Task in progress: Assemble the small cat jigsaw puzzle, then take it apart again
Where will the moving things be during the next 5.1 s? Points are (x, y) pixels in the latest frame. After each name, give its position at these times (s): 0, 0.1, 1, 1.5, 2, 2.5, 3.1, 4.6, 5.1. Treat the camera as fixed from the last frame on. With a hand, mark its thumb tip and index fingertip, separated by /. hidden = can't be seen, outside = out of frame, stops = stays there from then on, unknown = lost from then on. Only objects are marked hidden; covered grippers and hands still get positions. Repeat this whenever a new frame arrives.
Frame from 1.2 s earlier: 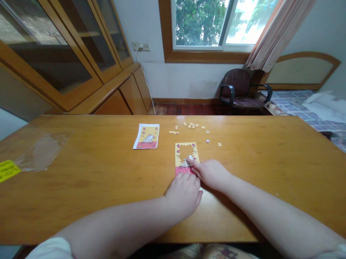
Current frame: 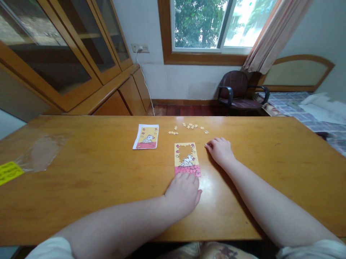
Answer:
white and dark patterned puzzle piece: (207, 145) (206, 145) (205, 149) (194, 161) (192, 159) (190, 163) (186, 160) (186, 156) (186, 156)
right hand: (207, 144)/(209, 146) (207, 144)/(211, 148) (206, 150)/(206, 149) (196, 162)/(197, 163) (194, 159)/(194, 161) (196, 172)/(192, 165) (192, 170)/(188, 161) (188, 169)/(187, 156) (202, 153)/(201, 144)

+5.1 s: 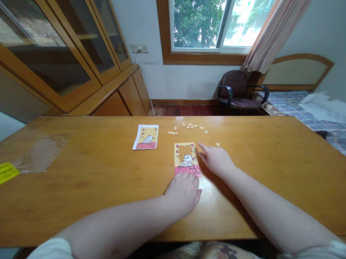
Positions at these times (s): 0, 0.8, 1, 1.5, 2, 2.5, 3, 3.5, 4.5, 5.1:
yellow puzzle piece: (218, 144) (210, 146) (202, 152) (197, 158) (194, 162) (193, 163) (191, 156) (190, 154) stops
right hand: (202, 153)/(201, 144) (212, 147)/(213, 147) (205, 151)/(203, 152) (197, 160)/(196, 159) (197, 167)/(194, 163) (206, 176)/(195, 164) (205, 168)/(193, 158) (204, 164)/(191, 155) (200, 161)/(191, 152) (199, 161)/(190, 154)

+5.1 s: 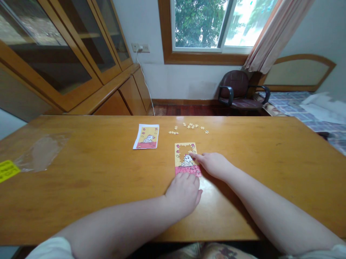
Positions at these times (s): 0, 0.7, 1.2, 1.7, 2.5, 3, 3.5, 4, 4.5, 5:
yellow puzzle piece: (207, 132) (207, 132) (206, 141) (191, 158) (190, 152) (185, 161) (184, 163) (183, 163) (182, 162) (183, 159)
right hand: (199, 161)/(191, 154) (204, 142)/(207, 132) (207, 142)/(205, 143) (193, 158)/(192, 157) (192, 154)/(191, 154) (186, 165)/(186, 166) (191, 169)/(187, 170) (188, 170)/(184, 168) (186, 170)/(183, 166) (187, 165)/(184, 162)

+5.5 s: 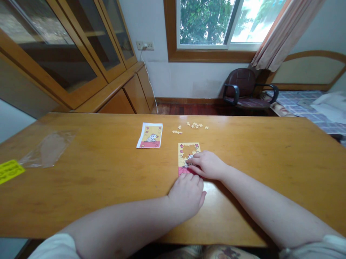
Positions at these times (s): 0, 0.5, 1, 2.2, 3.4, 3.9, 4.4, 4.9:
yellow puzzle piece: (180, 127) (180, 127) (180, 127) (180, 126) (181, 150) (182, 153) stops
left hand: (205, 194)/(200, 184) (205, 194)/(200, 185) (205, 193)/(200, 184) (178, 133)/(177, 132) (180, 149)/(178, 149) (180, 154)/(180, 153) (182, 158)/(181, 156) (182, 158)/(181, 157)
right hand: (190, 167)/(188, 163) (192, 164)/(187, 160) (191, 165)/(187, 162) (199, 147)/(197, 145) (198, 155)/(198, 150) (197, 165)/(203, 160) (196, 159)/(196, 158) (196, 159)/(195, 158)

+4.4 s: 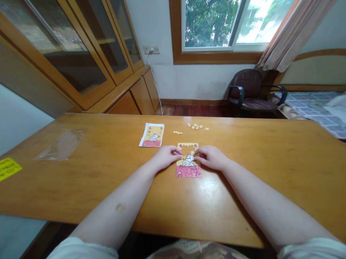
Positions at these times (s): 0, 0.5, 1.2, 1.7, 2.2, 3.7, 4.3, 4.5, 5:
left hand: (182, 158)/(181, 156) (182, 157)/(181, 156) (182, 156)/(181, 155) (182, 156)/(182, 155) (181, 155)/(182, 155) (177, 158)/(180, 160) (177, 153)/(181, 151) (173, 151)/(177, 144) (177, 155)/(181, 146)
right hand: (195, 159)/(195, 158) (196, 159)/(195, 158) (195, 158)/(195, 158) (194, 161)/(191, 158) (192, 164)/(188, 158) (190, 164)/(187, 158) (191, 162)/(189, 156) (197, 151)/(197, 148) (196, 157)/(196, 146)

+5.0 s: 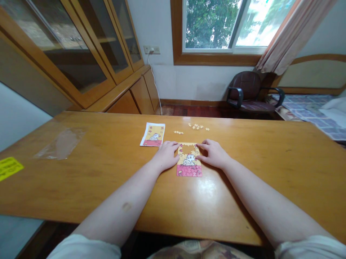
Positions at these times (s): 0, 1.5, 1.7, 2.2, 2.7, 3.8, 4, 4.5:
yellow puzzle piece: (182, 132) (195, 151) (192, 161) (191, 157) (189, 158) (189, 153) stops
left hand: (178, 154)/(182, 146) (181, 149)/(184, 147) (181, 150)/(184, 148) (181, 150)/(184, 149) (186, 162)/(187, 162) (185, 159)/(188, 157) stops
right hand: (196, 157)/(196, 146) (194, 153)/(195, 152) (194, 162)/(194, 163) (194, 160)/(192, 157) (193, 165)/(192, 160) (192, 161)/(192, 156) (192, 161)/(191, 155) (193, 159)/(193, 153)

